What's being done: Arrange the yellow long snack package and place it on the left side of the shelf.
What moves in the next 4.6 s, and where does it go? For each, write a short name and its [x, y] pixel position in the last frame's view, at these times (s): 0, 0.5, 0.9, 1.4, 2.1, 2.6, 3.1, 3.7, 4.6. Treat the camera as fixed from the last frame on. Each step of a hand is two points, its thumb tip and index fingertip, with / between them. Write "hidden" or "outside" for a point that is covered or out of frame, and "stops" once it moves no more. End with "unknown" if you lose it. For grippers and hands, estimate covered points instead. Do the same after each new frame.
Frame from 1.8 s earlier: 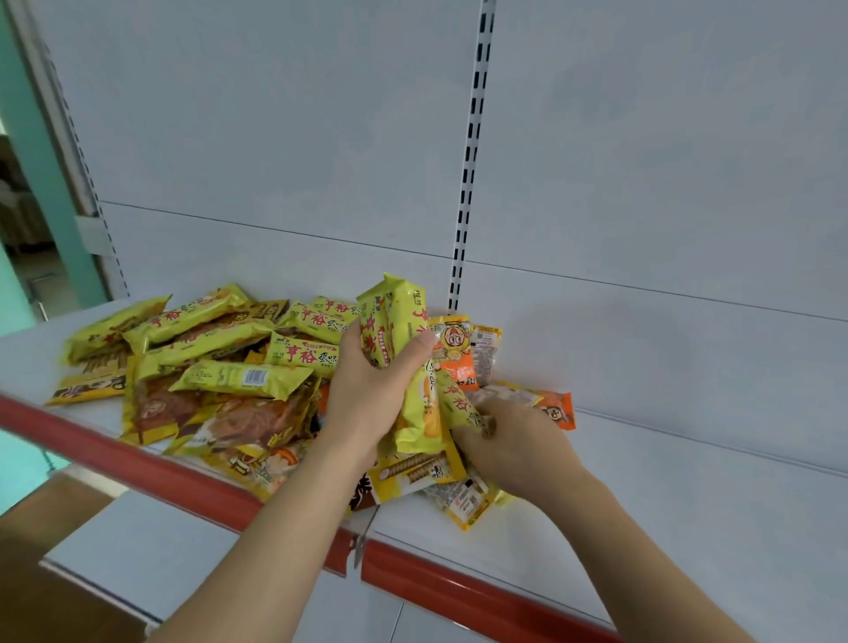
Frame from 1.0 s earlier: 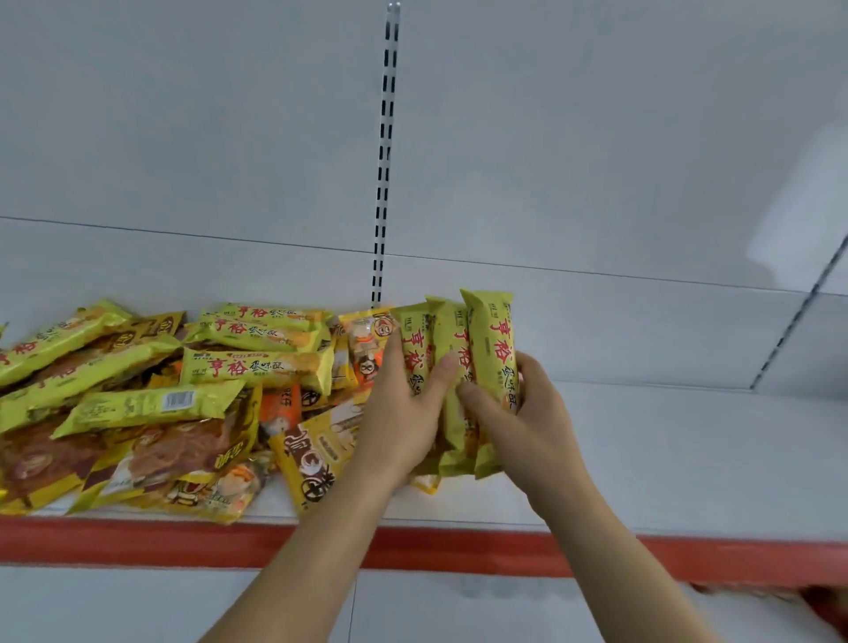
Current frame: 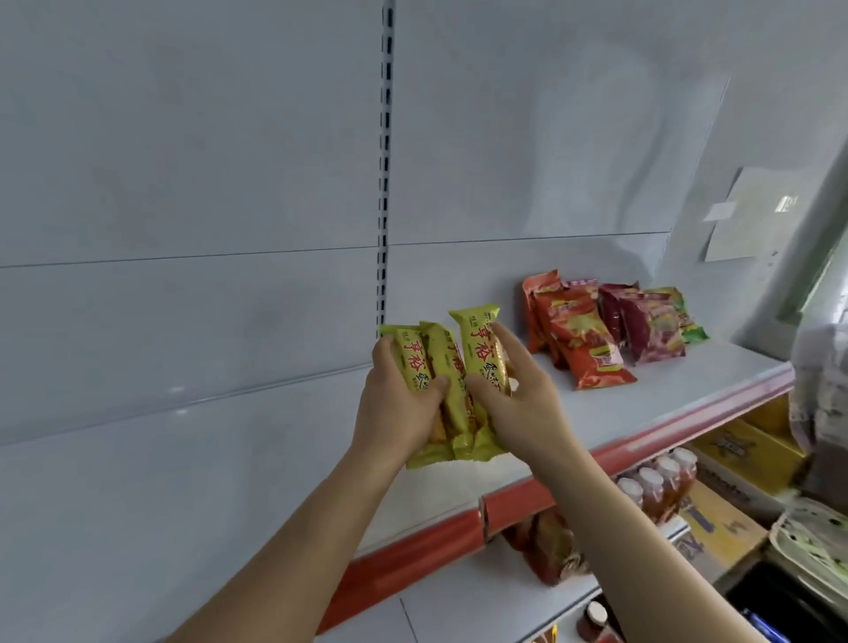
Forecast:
yellow long snack package: [416, 387] [456, 358] [458, 357] [456, 357] [461, 373] stops
yellow long snack package: [450, 388] [479, 359] stops
yellow long snack package: [485, 371] [505, 348] [504, 346] [497, 349] [515, 364] stops
left hand: [446, 369]/[400, 332] [475, 348]/[437, 325] [472, 347]/[443, 333] [471, 347]/[443, 338] [339, 384]/[287, 349] outside unknown
right hand: [469, 373]/[489, 320] [492, 345]/[500, 313] [499, 344]/[489, 334] [496, 360]/[491, 375] [371, 390]/[365, 336] outside outside outside outside

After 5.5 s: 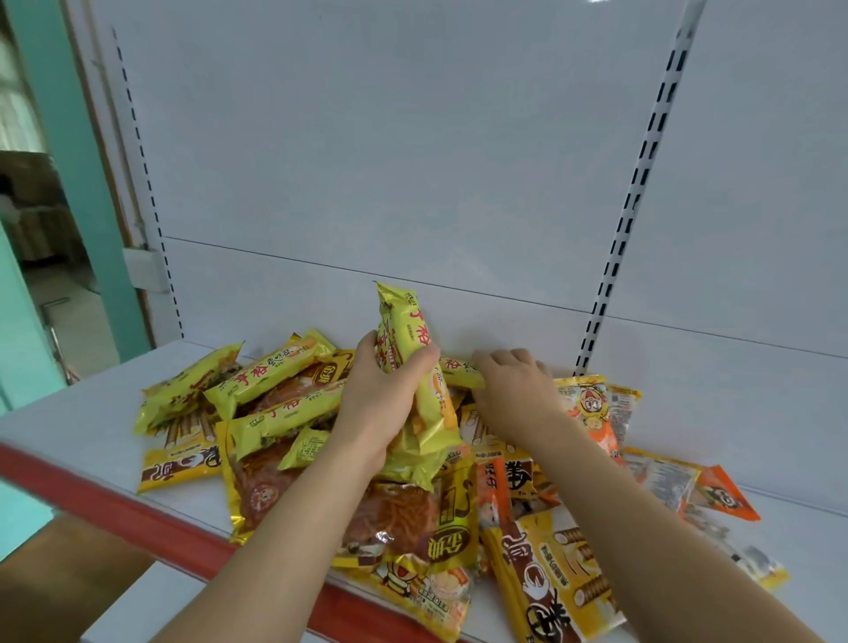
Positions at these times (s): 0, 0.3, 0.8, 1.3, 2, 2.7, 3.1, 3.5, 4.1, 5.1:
yellow long snack package: [391, 361] [384, 363] [513, 365] outside outside outside outside outside outside hidden
yellow long snack package: [419, 367] [414, 368] [534, 388] outside outside outside outside outside outside hidden
yellow long snack package: [460, 373] [470, 335] [587, 382] outside outside outside outside outside outside hidden
left hand: [434, 343]/[409, 330] [434, 344]/[383, 324] [560, 354]/[516, 327] outside outside outside outside outside outside outside/[651, 592]
right hand: [482, 386]/[477, 354] [480, 367]/[496, 350] [558, 405]/[579, 368] outside outside outside outside outside outside outside/[775, 562]

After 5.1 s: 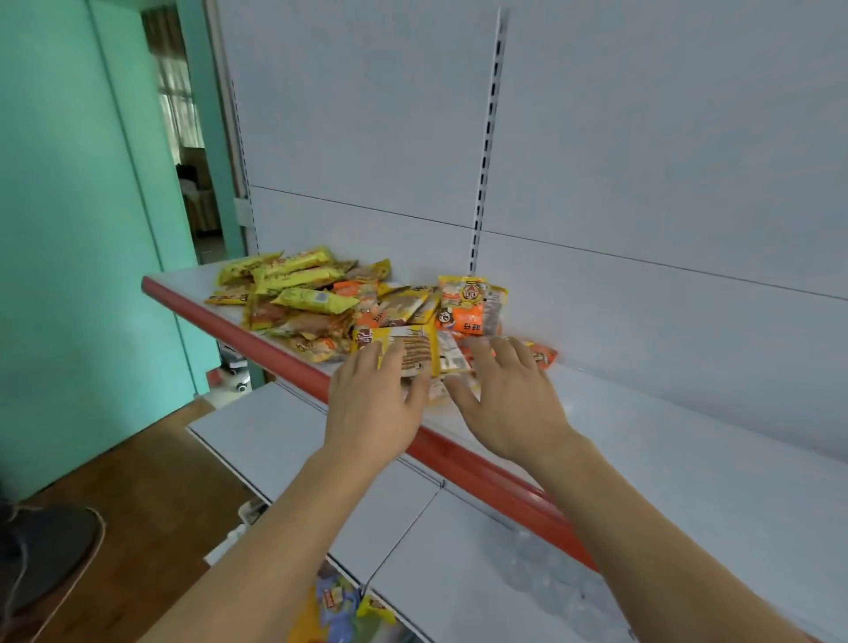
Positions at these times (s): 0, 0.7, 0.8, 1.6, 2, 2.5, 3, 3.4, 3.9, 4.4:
yellow long snack package: [315, 301] [285, 280] [272, 273] [229, 243] [210, 221] [172, 213] [195, 224] [186, 221] [184, 227] [179, 229]
yellow long snack package: [299, 278] [299, 278] [299, 278] [291, 283] [251, 239] [213, 235] [228, 243] [215, 238] [196, 243] [190, 244]
yellow long snack package: [294, 262] [294, 262] [294, 262] [294, 262] [290, 263] [284, 264] [256, 220] [236, 228] [220, 232] [215, 237]
yellow long snack package: [248, 268] [248, 268] [248, 268] [248, 268] [248, 268] [248, 268] [248, 268] [248, 268] [248, 268] [236, 224]
left hand: [421, 370]/[396, 340] [294, 286]/[289, 302] [294, 282]/[279, 307] [263, 243]/[268, 245] [252, 221]/[267, 228] [222, 214]/[234, 217] [235, 220]/[243, 217] [225, 207]/[234, 205] [211, 218]/[211, 217] [207, 222]/[203, 212]
right hand: [449, 373]/[474, 341] [317, 306]/[328, 299] [324, 299]/[325, 297] [306, 284]/[298, 268] [240, 235]/[261, 232] [272, 245]/[301, 247] [240, 213]/[263, 201] [230, 218]/[239, 206] [249, 234]/[263, 234] [226, 215]/[249, 207]

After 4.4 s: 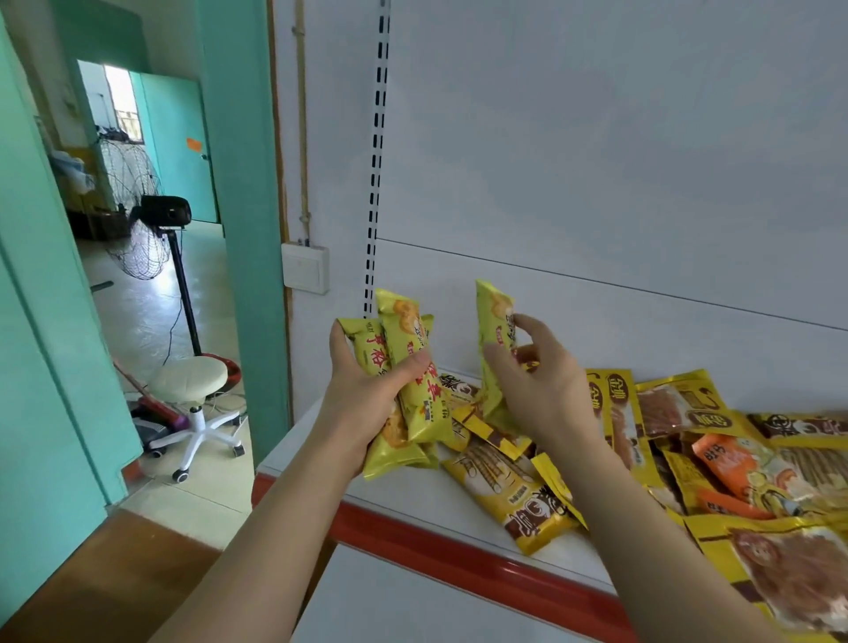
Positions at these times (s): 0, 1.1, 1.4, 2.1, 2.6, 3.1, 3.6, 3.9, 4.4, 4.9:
yellow long snack package: [380, 398] outside outside outside outside outside outside outside outside outside
yellow long snack package: [415, 369] outside outside outside outside outside outside outside hidden hidden
yellow long snack package: [497, 351] outside hidden outside outside outside outside hidden hidden hidden
left hand: [429, 352]/[362, 314] outside outside outside outside outside outside outside outside outside
right hand: [492, 340]/[509, 312] outside unknown

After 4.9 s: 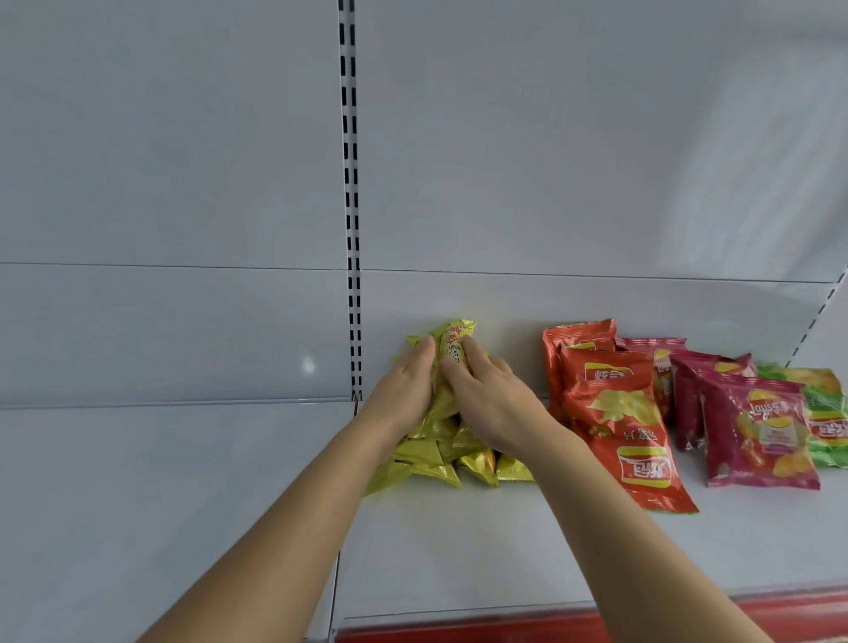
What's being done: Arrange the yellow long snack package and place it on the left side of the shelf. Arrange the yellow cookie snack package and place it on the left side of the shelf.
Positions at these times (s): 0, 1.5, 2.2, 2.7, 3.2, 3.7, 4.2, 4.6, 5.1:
left hand: [435, 330]/[443, 342] outside outside outside outside outside outside outside outside
right hand: [460, 377]/[457, 370] outside outside outside outside outside outside outside outside

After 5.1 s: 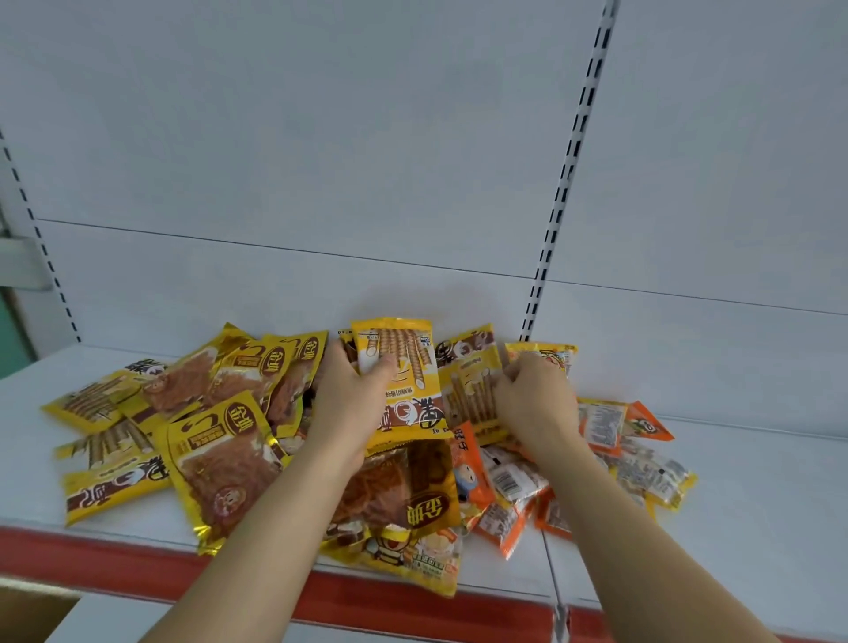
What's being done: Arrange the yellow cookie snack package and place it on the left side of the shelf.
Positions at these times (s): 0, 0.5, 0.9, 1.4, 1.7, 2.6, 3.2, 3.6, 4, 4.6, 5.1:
yellow wafer roll cookie package: [378, 391] [394, 377] [348, 372] [362, 369] [357, 385] [277, 385] [373, 378] [652, 452] outside outside outside
yellow wafer roll cookie package: [400, 381] [403, 371] [359, 365] [371, 360] [359, 374] [297, 379] [397, 371] [631, 432] outside outside outside
yellow wafer roll cookie package: [473, 384] [422, 349] [371, 347] [381, 346] [364, 363] [295, 372] [400, 363] [641, 424] outside outside outside
yellow wafer roll cookie package: hidden [477, 403] [463, 395] [395, 343] [371, 358] [300, 366] [412, 355] [641, 417] outside outside outside
yellow wafer roll cookie package: hidden hidden hidden hidden hidden [418, 348] [444, 377] [653, 421] outside outside outside
left hand: [391, 346]/[361, 336] [402, 316]/[369, 313] [347, 318]/[330, 322] [352, 300]/[302, 300] [368, 335]/[290, 311] [289, 344]/[233, 329] [414, 310]/[375, 286] [673, 393]/[601, 355] outside outside outside
right hand: [502, 372]/[506, 384] [471, 347]/[468, 366] [485, 388]/[494, 396] [413, 331]/[417, 355] [399, 339]/[396, 359] [449, 358]/[446, 369] [495, 311]/[491, 318] [731, 387]/[682, 388] outside outside outside

